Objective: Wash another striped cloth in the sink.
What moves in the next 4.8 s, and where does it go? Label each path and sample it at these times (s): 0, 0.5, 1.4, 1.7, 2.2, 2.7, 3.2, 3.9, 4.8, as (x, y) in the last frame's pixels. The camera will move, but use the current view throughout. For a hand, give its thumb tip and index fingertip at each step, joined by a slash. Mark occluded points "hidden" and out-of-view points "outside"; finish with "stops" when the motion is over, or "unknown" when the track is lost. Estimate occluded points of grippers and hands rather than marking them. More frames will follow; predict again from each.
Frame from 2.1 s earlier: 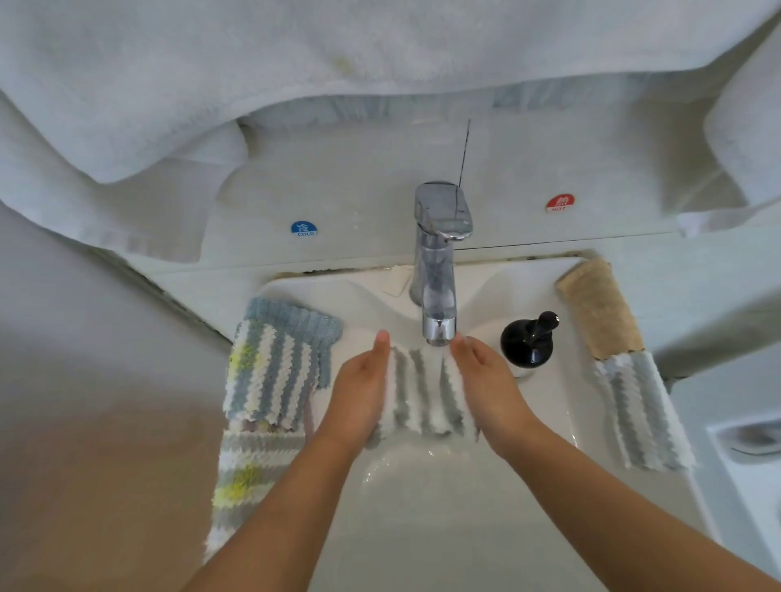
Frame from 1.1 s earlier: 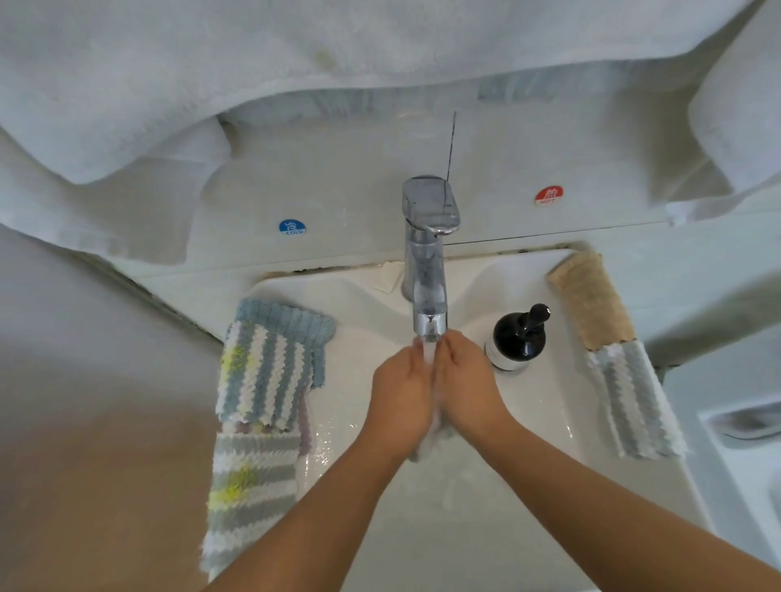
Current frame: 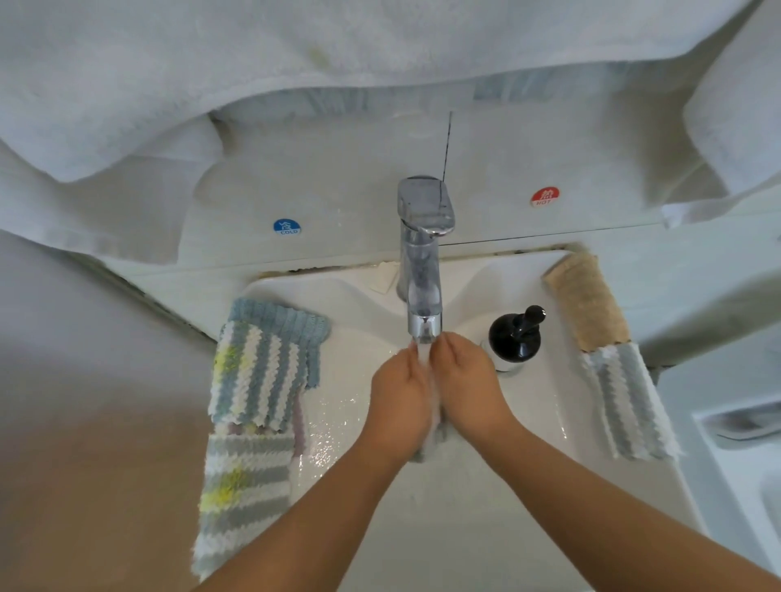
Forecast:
gray and white striped cloth: (433, 415) (411, 430) (400, 401) (400, 411) (426, 392) (433, 414) (429, 420) (439, 421) (435, 412)
left hand: (422, 336)/(431, 377) (385, 327)/(417, 360) (391, 402)/(408, 382) (402, 389)/(400, 385) (398, 356)/(423, 358) (401, 339)/(412, 382) (402, 337)/(417, 367) (410, 334)/(430, 370) (404, 332)/(423, 369)
right hand: (434, 337)/(436, 367) (399, 343)/(399, 380) (413, 344)/(412, 381) (398, 352)/(389, 378) (447, 327)/(422, 340) (437, 346)/(443, 372) (422, 340)/(430, 380) (426, 328)/(434, 360) (428, 329)/(436, 359)

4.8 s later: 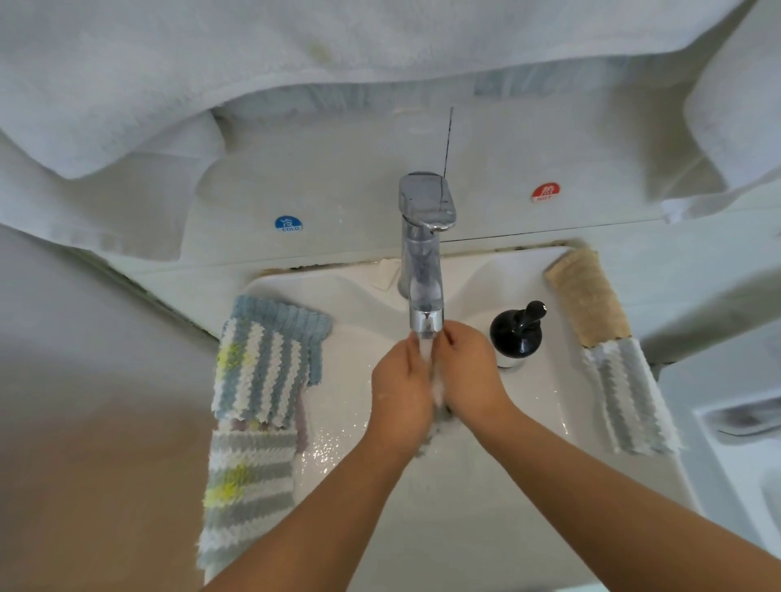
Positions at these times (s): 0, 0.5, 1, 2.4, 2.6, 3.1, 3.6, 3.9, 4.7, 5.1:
gray and white striped cloth: (437, 408) (417, 404) (416, 399) (417, 418) (432, 425) (437, 426) (412, 425) (410, 429) (428, 393) (402, 402)
left hand: (406, 328)/(425, 365) (392, 323)/(409, 361) (412, 367)/(423, 361) (398, 327)/(415, 359) (409, 341)/(427, 370) (420, 336)/(437, 367) (390, 322)/(420, 352) (383, 320)/(416, 349) (407, 346)/(416, 356) (382, 363)/(400, 350)
right hand: (430, 326)/(438, 355) (421, 359)/(434, 402) (454, 387)/(458, 373) (417, 339)/(425, 380) (429, 335)/(431, 367) (437, 328)/(439, 361) (407, 344)/(404, 382) (401, 346)/(399, 387) (460, 331)/(434, 357) (456, 353)/(446, 341)

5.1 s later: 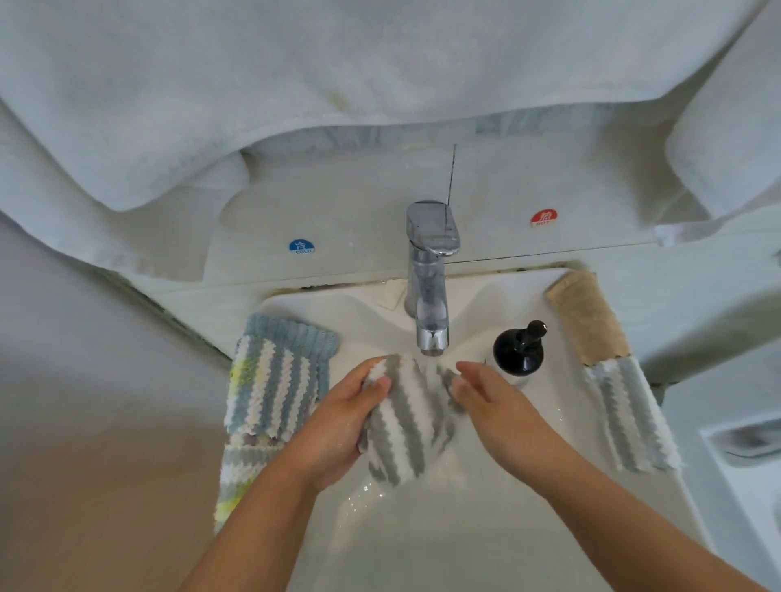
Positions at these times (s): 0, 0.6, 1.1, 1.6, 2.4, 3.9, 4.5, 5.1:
gray and white striped cloth: (409, 417) (407, 416) (420, 418) (432, 434) (427, 410) (425, 412) (425, 410) (418, 430)
chrome faucet lever handle: (433, 229) (434, 245) stops
left hand: (389, 379)/(406, 367) (396, 375)/(411, 363) (418, 424)/(408, 371) (416, 442)/(428, 387) (400, 413)/(394, 381) (419, 442)/(413, 379) (437, 425)/(432, 421) (444, 393)/(442, 449)
right hand: (461, 370)/(450, 359) (446, 257)/(443, 301) (460, 391)/(412, 394) (436, 386)/(418, 388) (451, 406)/(477, 362) (439, 435)/(426, 373) (445, 386)/(438, 361) (440, 418)/(439, 402)

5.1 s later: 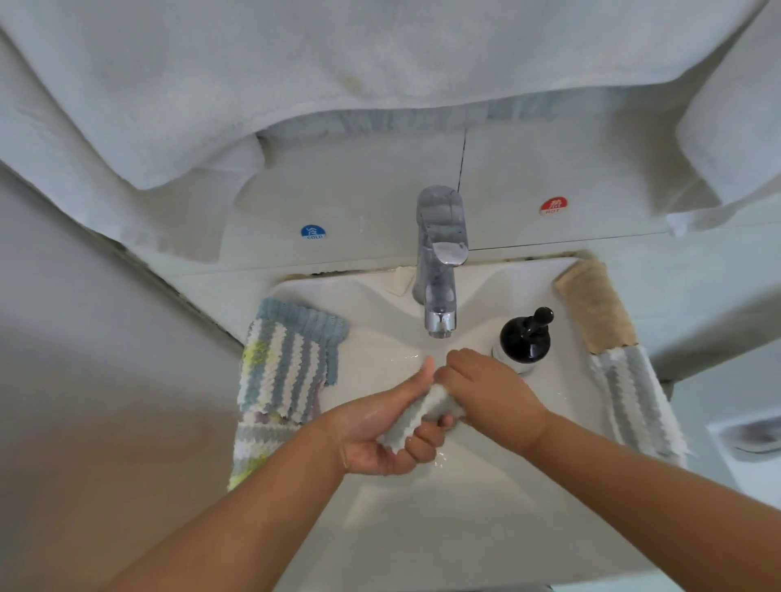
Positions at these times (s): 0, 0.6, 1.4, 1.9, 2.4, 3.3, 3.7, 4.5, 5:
gray and white striped cloth: (425, 410) (437, 404) (431, 419) (438, 415) (444, 406) (435, 416) (431, 403) (452, 427) (546, 447)
left hand: (451, 373)/(448, 428) (427, 386)/(404, 391) (458, 397)/(441, 434) (435, 440)/(417, 440) (410, 417)/(409, 405) (435, 446)/(419, 411) (418, 397)/(422, 393) (429, 395)/(456, 398) (513, 412)/(516, 378)
right hand: (447, 401)/(446, 386) (436, 430)/(472, 416) (434, 428)/(429, 373) (441, 406)/(442, 404) (428, 441)/(463, 425) (445, 416)/(438, 411) (471, 416)/(461, 399) (487, 398)/(464, 395) (585, 414)/(565, 411)

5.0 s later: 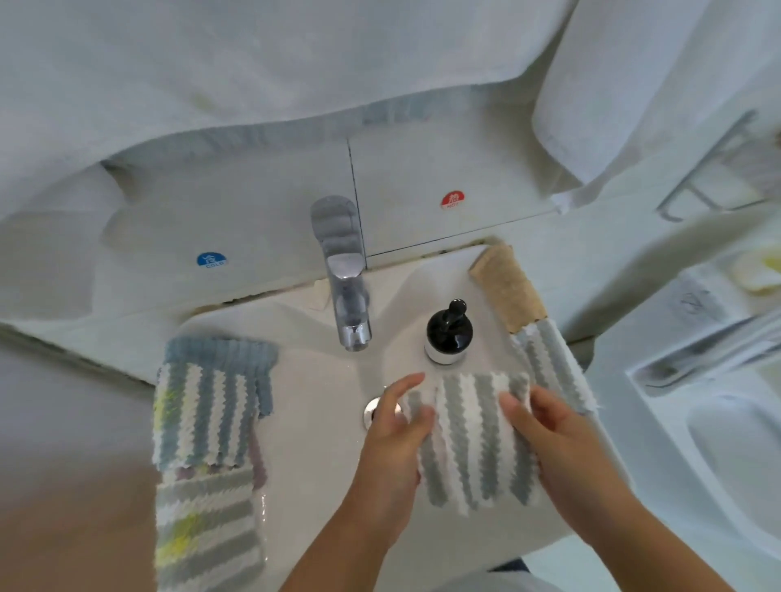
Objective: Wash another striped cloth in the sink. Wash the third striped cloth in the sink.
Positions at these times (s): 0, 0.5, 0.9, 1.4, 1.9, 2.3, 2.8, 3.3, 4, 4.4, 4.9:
gray and white striped cloth: (471, 437) (510, 426) (521, 427) (614, 452) (599, 440) (595, 445) (573, 433) stops
blue and white striped cloth with yellow stain: (204, 417) (204, 417) (204, 417) (204, 417) (204, 417) (204, 417) (204, 417) (204, 417) (175, 418) (131, 429) (322, 465)
left hand: (439, 408)/(438, 374) (483, 405)/(475, 403) (490, 411)/(487, 412) (549, 420)/(580, 432) (558, 447)/(587, 431) (573, 454)/(579, 425) (510, 452)/(532, 436) (144, 479)/(154, 465) (128, 459)/(136, 464) (69, 478)/(88, 468) (302, 469)/(260, 397)
right hand: (503, 396)/(486, 396) (523, 404)/(522, 374) (552, 438)/(563, 425) (612, 402)/(602, 406) (610, 388)/(614, 402) (606, 397)/(616, 413) (603, 415)/(617, 403) (251, 416)/(241, 408) (148, 373)/(175, 376) (122, 386)/(138, 386) (332, 449)/(309, 404)

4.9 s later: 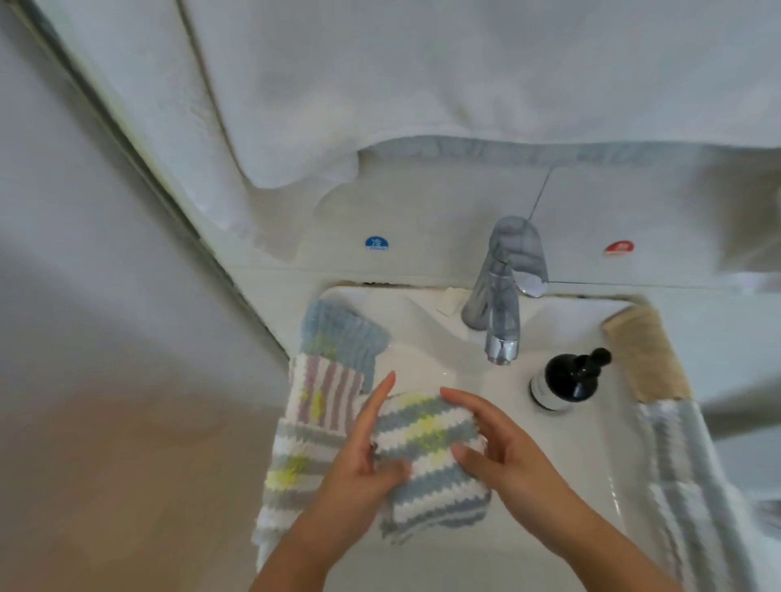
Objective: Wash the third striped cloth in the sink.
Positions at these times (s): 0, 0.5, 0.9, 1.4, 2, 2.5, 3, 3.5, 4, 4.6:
blue and white striped cloth with yellow stain: (430, 459) (486, 444) (481, 430) (493, 441) (492, 451) (456, 428) (490, 417) (508, 436) (505, 437) (528, 447)
chrome faucet lever handle: (522, 258) (522, 258) (516, 255) (514, 244) (514, 244) (514, 244) (514, 244) (514, 244) (509, 259) (503, 263)
left hand: (418, 456)/(400, 377) (471, 471)/(461, 371) (468, 455)/(466, 359) (479, 462)/(491, 376) (479, 488)/(469, 391) (445, 475)/(431, 371) (481, 453)/(469, 354) (488, 472)/(498, 394) (500, 467)/(496, 378) (528, 470)/(519, 375)
right hand: (449, 448)/(439, 398) (551, 404)/(544, 387) (527, 273)/(513, 306) (560, 296)/(538, 320) (525, 400)/(500, 401) (494, 380)/(468, 373) (535, 371)/(509, 367) (569, 353)/(559, 385) (530, 266)/(532, 321) (550, 408)/(528, 396)

